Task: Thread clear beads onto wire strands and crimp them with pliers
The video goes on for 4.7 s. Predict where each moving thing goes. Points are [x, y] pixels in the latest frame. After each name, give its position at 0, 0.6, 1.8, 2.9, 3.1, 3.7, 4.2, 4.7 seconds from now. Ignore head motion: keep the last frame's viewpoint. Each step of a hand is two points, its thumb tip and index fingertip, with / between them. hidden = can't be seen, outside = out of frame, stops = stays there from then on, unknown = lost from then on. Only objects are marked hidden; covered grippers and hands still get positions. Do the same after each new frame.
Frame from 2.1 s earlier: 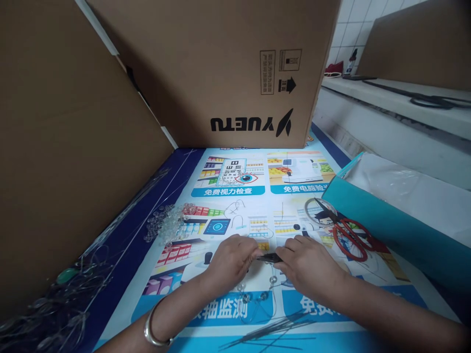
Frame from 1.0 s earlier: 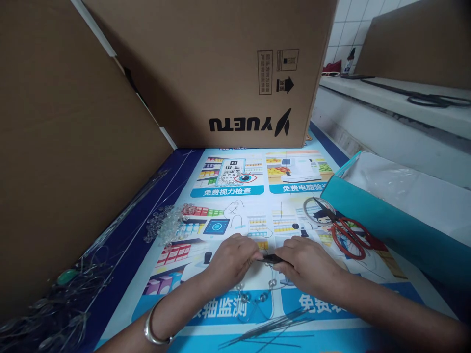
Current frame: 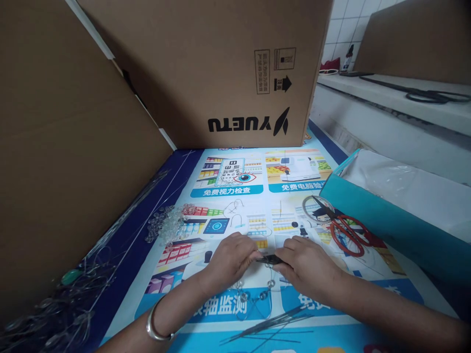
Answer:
dark needle-nose pliers: [275, 260] [275, 258] [274, 258] [276, 257] [276, 257] [278, 255] [279, 248] [278, 246]
wire strand with clear beads: [255, 292] [255, 291] [257, 290] [253, 285] [253, 286] [253, 285] [255, 278] [254, 276]
thin black metal tool: hidden hidden hidden [241, 269] [241, 270] [243, 269] [243, 253] hidden
left hand: [260, 254]/[256, 258] [258, 252]/[255, 255] [257, 259]/[255, 264] [258, 250]/[263, 255] [256, 250]/[261, 254] [257, 251]/[261, 253] [253, 257]/[262, 247] [255, 253]/[263, 253]
right hand: [277, 265]/[279, 263] [277, 264]/[279, 261] [275, 263]/[281, 264] [280, 265]/[281, 259] [280, 264]/[279, 258] [280, 260]/[283, 259] [282, 253]/[281, 250] [280, 252]/[279, 245]

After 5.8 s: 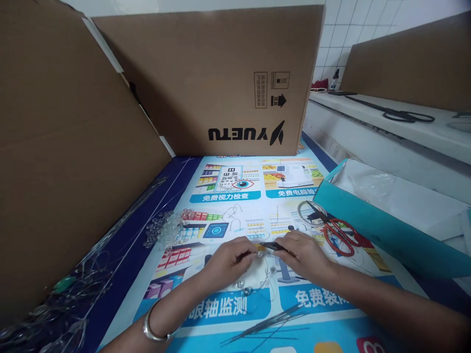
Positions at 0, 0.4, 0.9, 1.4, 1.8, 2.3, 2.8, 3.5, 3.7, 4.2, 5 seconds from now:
left hand: [253, 256]/[260, 258] [251, 256]/[256, 260] [253, 253]/[260, 254] [252, 251]/[258, 253] [253, 248]/[257, 252] [252, 249]/[257, 253] [253, 252]/[256, 255] [254, 256]/[259, 253] [251, 255]/[256, 243] [253, 261]/[255, 245] [252, 262]/[258, 249]

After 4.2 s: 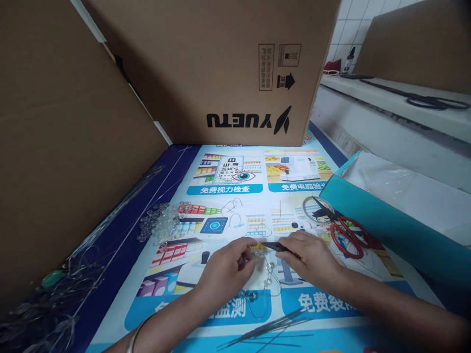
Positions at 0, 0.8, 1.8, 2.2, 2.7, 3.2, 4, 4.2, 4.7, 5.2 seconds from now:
dark needle-nose pliers: [278, 247] [278, 249] [277, 250] [276, 251] [275, 251] [282, 250] [273, 246] [272, 246] [266, 247] [278, 244]
thin black metal tool: [244, 259] [244, 260] [244, 259] [244, 262] [241, 263] [237, 264] [232, 275] stops
left hand: [254, 261]/[256, 243] [253, 262]/[259, 248] [250, 259]/[258, 246] [249, 261]/[258, 246] [247, 262]/[252, 248] [241, 263]/[250, 252] [220, 268]/[225, 273] stops
right hand: [280, 254]/[279, 247] [280, 258]/[277, 248] [279, 257]/[277, 249] [279, 258]/[276, 249] [278, 259]/[276, 250] [285, 255]/[285, 251] [274, 248]/[284, 248] [271, 250]/[283, 248] [270, 253]/[270, 246] [278, 246]/[289, 248]

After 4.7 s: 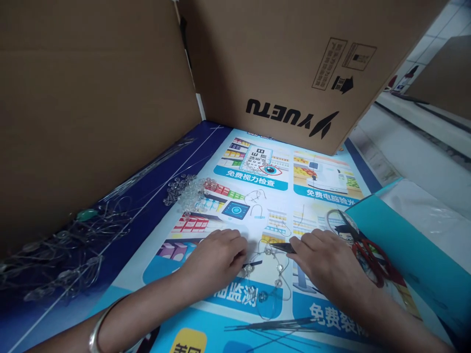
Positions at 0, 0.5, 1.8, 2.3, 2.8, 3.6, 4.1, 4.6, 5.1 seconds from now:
dark needle-nose pliers: [288, 248] [299, 248] [286, 245] [286, 248] [286, 249] [288, 254] [287, 251] [292, 256] [288, 255]
left hand: [241, 253]/[242, 259] [240, 252]/[242, 257] [242, 250]/[241, 257] [247, 252]/[247, 254] [249, 255]/[248, 255] [251, 260]/[253, 260] [266, 266]/[269, 260] [264, 265]/[267, 270] [265, 262]/[267, 272]
right hand: [293, 255]/[293, 248] [301, 251]/[309, 256] [289, 252]/[295, 248] [295, 251]/[293, 246] [302, 252]/[291, 241] [305, 258]/[292, 247] [303, 257]/[292, 244] [298, 260]/[303, 258] [295, 261]/[298, 260]

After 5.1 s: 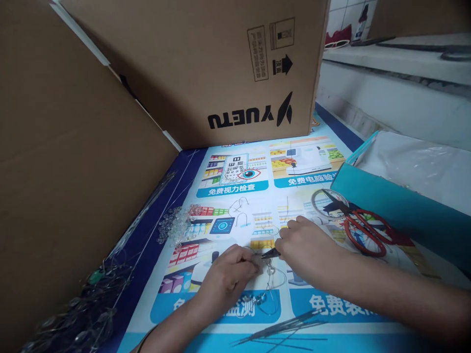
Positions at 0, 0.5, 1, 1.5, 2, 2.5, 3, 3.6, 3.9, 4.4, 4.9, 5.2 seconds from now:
dark needle-nose pliers: [275, 253] [273, 255] [274, 256] [268, 258] [262, 254] [258, 254] [262, 257] [261, 257] [263, 253] [262, 258] [260, 255] [258, 254]
left hand: [252, 268]/[257, 277] [247, 266]/[254, 268] [243, 257]/[240, 267] [239, 256]/[240, 261] [238, 256]/[237, 260] [237, 255]/[236, 261] [237, 255]/[234, 262] [233, 258]/[232, 262] [232, 259]/[229, 264] [237, 253]/[229, 263] stops
right hand: [285, 257]/[287, 254] [288, 254]/[287, 256] [289, 255]/[287, 258] [277, 257]/[281, 256] [271, 252]/[272, 251] [272, 251]/[270, 254] [272, 253]/[274, 257] [272, 253]/[271, 255] [273, 251]/[272, 251] [266, 265]/[271, 254] [267, 260]/[269, 251] [264, 258]/[269, 253]

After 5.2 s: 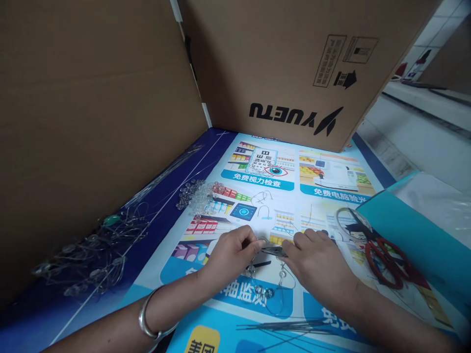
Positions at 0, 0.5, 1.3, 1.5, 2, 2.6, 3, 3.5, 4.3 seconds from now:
wire strand with clear beads: [269, 277] [271, 278] [271, 273] [268, 265] [269, 268] [269, 268] [273, 269] [276, 268] [275, 264]
left hand: [262, 240]/[254, 250] [265, 242]/[254, 252] [258, 239]/[250, 245] [254, 235]/[247, 241] [258, 237]/[249, 245] [260, 237]/[251, 247] [261, 241]/[254, 247] [258, 243]/[261, 253] [258, 240]/[257, 248]
right hand: [286, 256]/[291, 253] [291, 254]/[290, 254] [288, 255]/[284, 246] [289, 255]/[285, 247] [287, 253]/[285, 244] [288, 252]/[284, 242] [296, 254]/[287, 247] [296, 251]/[288, 246] [289, 250]/[290, 246]

